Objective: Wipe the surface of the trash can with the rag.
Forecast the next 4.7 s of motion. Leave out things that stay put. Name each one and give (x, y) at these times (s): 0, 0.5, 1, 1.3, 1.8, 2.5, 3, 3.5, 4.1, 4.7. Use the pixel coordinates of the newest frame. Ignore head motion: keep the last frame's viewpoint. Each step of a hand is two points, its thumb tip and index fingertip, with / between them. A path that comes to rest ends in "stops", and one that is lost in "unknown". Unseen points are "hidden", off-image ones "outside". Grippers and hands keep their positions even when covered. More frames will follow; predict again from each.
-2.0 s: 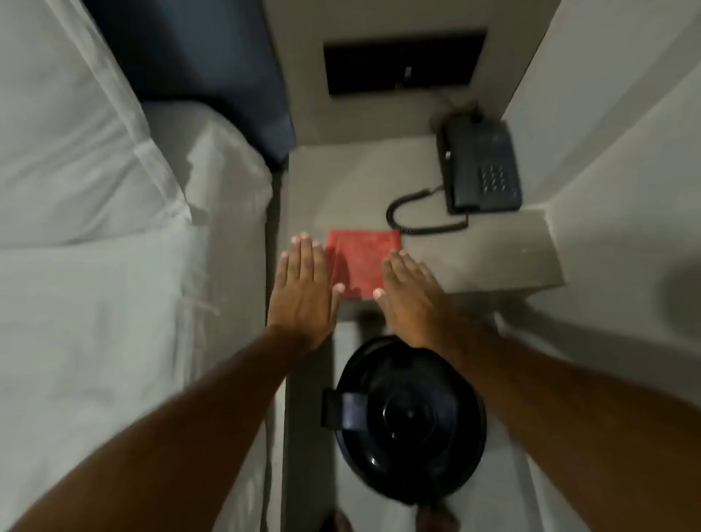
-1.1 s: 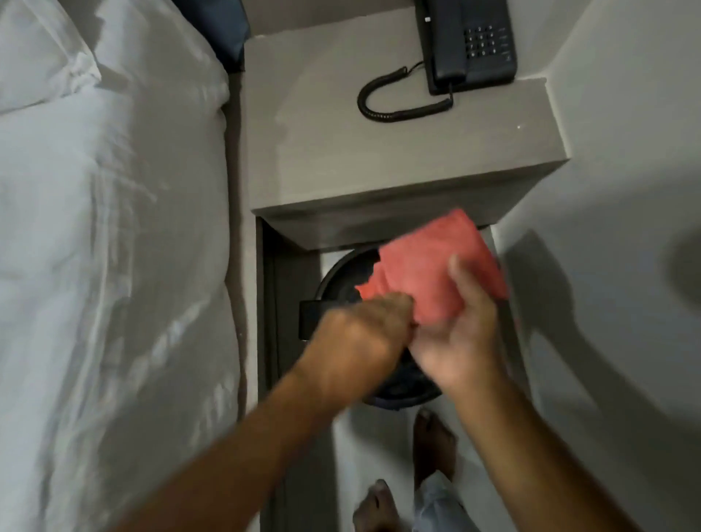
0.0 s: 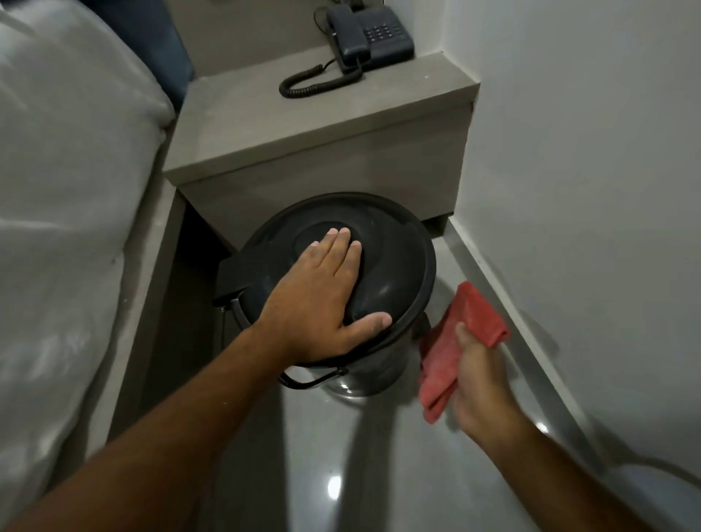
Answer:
red folded rag: (455, 342) (468, 340) (461, 302) (423, 288) (394, 265) (337, 267) (403, 317) (423, 323) (451, 322) (432, 371)
black pedal trash can: (342, 291) (346, 300) (351, 307) (346, 297) (339, 290) (312, 310) (320, 306) (339, 301) (350, 309) (358, 300)
left hand: (389, 314)/(355, 241) (287, 381)/(328, 249) (287, 292)/(299, 235) (294, 287)/(304, 218) (320, 268)/(314, 212) (260, 258)/(259, 247) (254, 262)/(234, 258) (296, 254)/(271, 247) (298, 265)/(278, 252) (312, 276)/(302, 253)
right hand: (456, 324)/(440, 333) (475, 320)/(467, 322) (451, 294)/(464, 275) (410, 268)/(412, 256) (355, 279)/(390, 230) (293, 306)/(290, 249) (364, 338)/(380, 293) (398, 331)/(420, 300) (443, 314)/(443, 316) (416, 374)/(450, 348)

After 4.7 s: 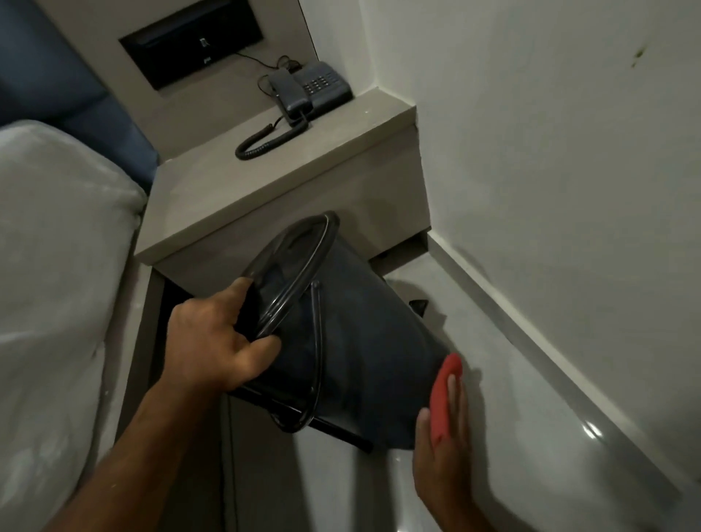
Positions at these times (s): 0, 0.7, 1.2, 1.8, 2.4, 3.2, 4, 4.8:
red folded rag: (442, 397) (418, 340) (428, 381) (454, 358) (451, 368) (387, 294) (436, 381) (383, 295)
black pedal trash can: (345, 340) (337, 332) (341, 329) (352, 326) (332, 328) (331, 345) (326, 343) (339, 344)
left hand: (279, 329)/(270, 307) (272, 356)/(253, 307) (302, 376)/(286, 308) (288, 323)/(285, 248) (325, 384)/(300, 300) (284, 328)/(265, 261) (280, 318)/(268, 252) (290, 326)/(281, 258)
right hand: (425, 405)/(453, 368) (406, 305)/(395, 302) (431, 342)/(427, 330) (467, 323)/(456, 326) (462, 330)/(456, 337) (378, 282)/(371, 312) (417, 376)/(436, 351) (370, 255)/(364, 273)

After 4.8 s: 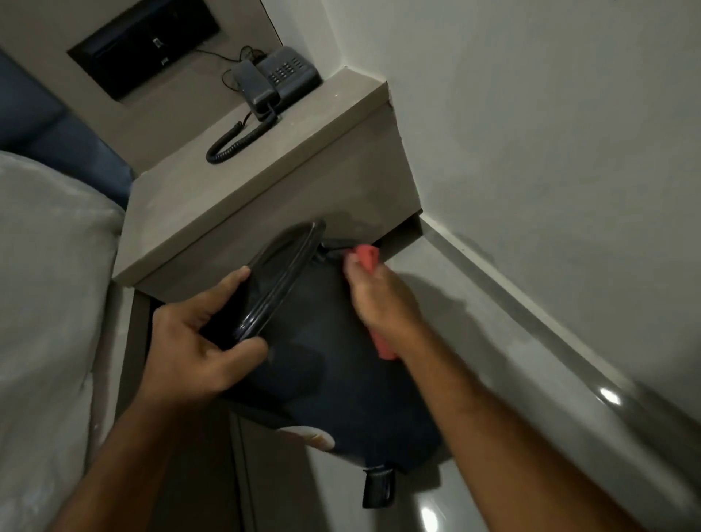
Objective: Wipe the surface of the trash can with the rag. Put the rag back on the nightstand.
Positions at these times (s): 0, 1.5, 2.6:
red folded rag: (372, 291) (423, 340) outside
black pedal trash can: (323, 353) (294, 326) hidden
left hand: (265, 342)/(253, 267) (371, 366)/(325, 307) unknown
right hand: (352, 250)/(351, 269) (461, 278)/(405, 296) unknown

